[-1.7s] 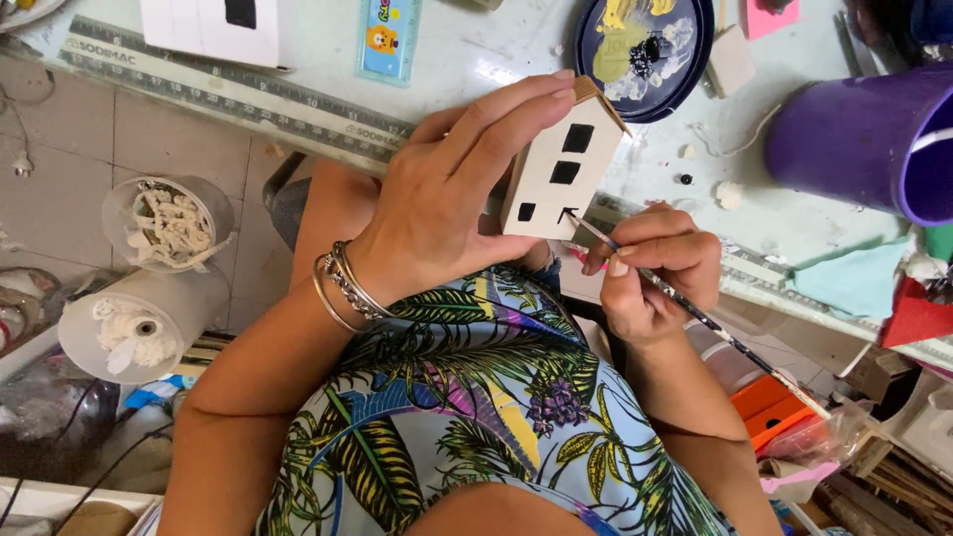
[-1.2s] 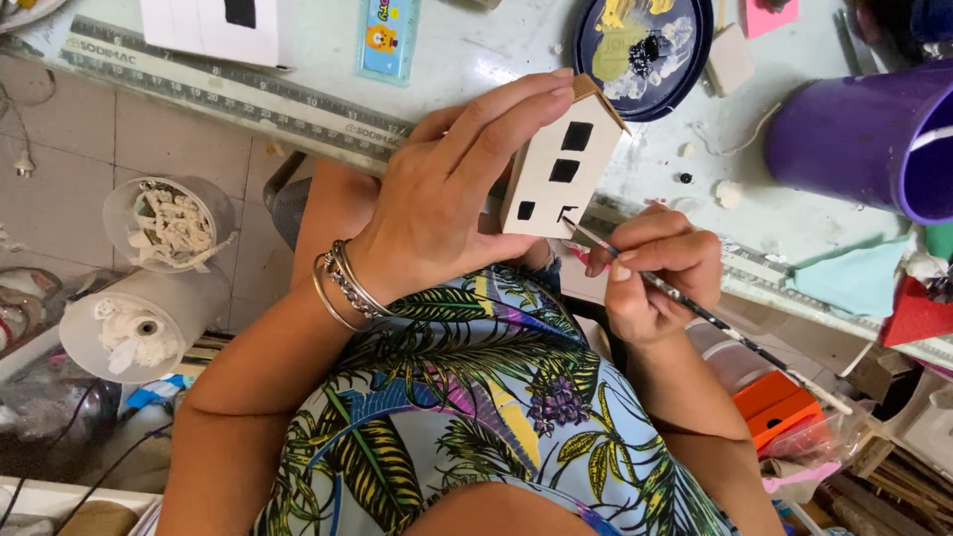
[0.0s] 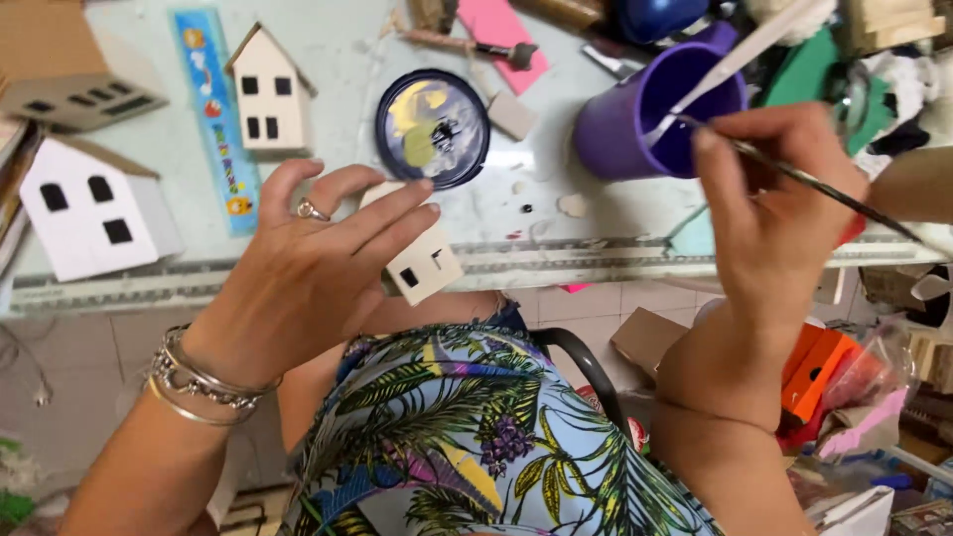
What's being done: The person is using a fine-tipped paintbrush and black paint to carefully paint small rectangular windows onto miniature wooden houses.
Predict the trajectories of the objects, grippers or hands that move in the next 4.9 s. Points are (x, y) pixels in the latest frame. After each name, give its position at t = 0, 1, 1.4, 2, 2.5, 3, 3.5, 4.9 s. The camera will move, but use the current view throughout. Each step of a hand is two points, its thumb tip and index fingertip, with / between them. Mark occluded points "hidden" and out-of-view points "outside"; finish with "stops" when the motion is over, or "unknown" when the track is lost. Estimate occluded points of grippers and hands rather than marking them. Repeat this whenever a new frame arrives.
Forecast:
small beige wooden house with four black windows: (412, 246) (401, 242) (418, 239) (415, 240) (414, 240) (415, 245) (409, 236) (396, 222)
fine-tipped paintbrush: (804, 179) (581, 192) (568, 184) (553, 187) (558, 189) (564, 191) (573, 195) (538, 286)
left hand: (363, 258)/(430, 212) (421, 270)/(387, 211) (435, 273)/(406, 212) (431, 273)/(404, 212) (433, 267)/(403, 210) (433, 273)/(407, 214) (434, 266)/(395, 210) (410, 248)/(380, 206)
right hand: (712, 124)/(717, 131) (527, 157)/(530, 164) (516, 148)/(521, 147) (498, 153)/(502, 150) (511, 157)/(520, 161) (514, 160)/(517, 165) (526, 162)/(531, 166) (493, 257)/(520, 258)

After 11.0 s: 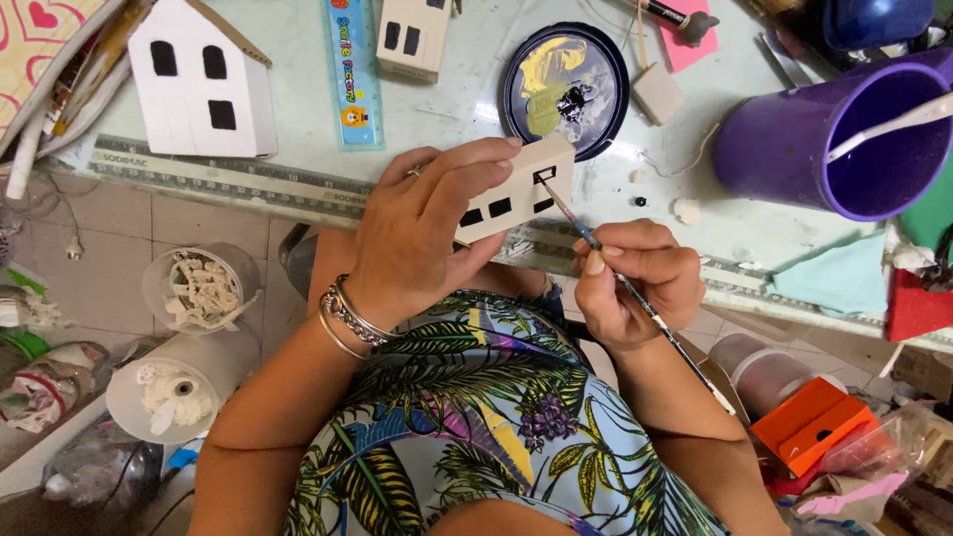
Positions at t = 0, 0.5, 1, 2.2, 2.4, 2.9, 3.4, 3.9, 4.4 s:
right hand: (592, 253)/(620, 260) (597, 251)/(622, 261) (598, 252)/(628, 264) (601, 248)/(626, 261) (600, 255)/(628, 262) (602, 248)/(631, 260) (613, 248)/(639, 262) stops

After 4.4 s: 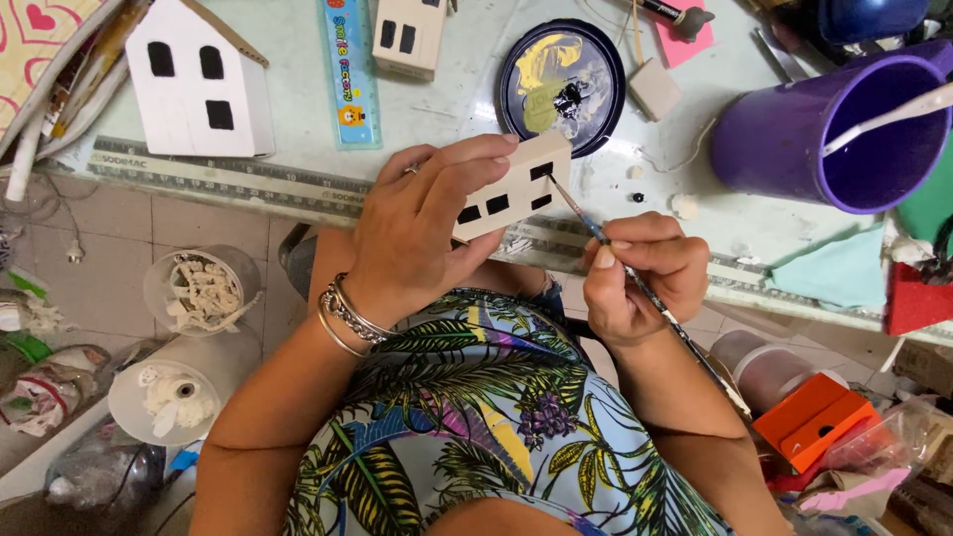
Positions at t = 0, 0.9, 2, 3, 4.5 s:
small beige wooden house with four black windows: (499, 189) (501, 188) (501, 189) (501, 189) (510, 207)
fine-tipped paintbrush: (649, 293) (647, 295) (649, 297) (656, 309) (662, 255)
left hand: (502, 215)/(497, 169) (504, 215)/(497, 169) (504, 218)/(498, 170) (508, 214)/(497, 169) (513, 280)/(441, 150)
right hand: (607, 246)/(629, 258) (603, 250)/(629, 259) (603, 250)/(632, 261) (623, 271)/(650, 281) (648, 259)/(650, 220)

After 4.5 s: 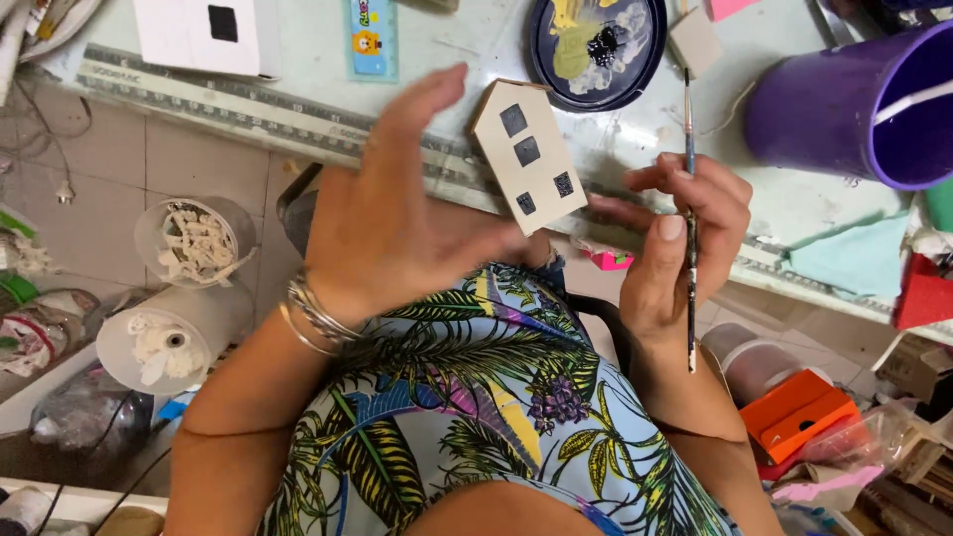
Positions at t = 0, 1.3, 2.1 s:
small beige wooden house with four black windows: (529, 155) (533, 139) (531, 133)
fine-tipped paintbrush: (691, 220) (652, 304) (594, 304)
left hand: (525, 238)/(456, 84) (522, 194)/(525, 82) (512, 177)/(521, 74)
right hand: (676, 223)/(680, 182) (574, 254)/(578, 255) (537, 244)/(551, 243)

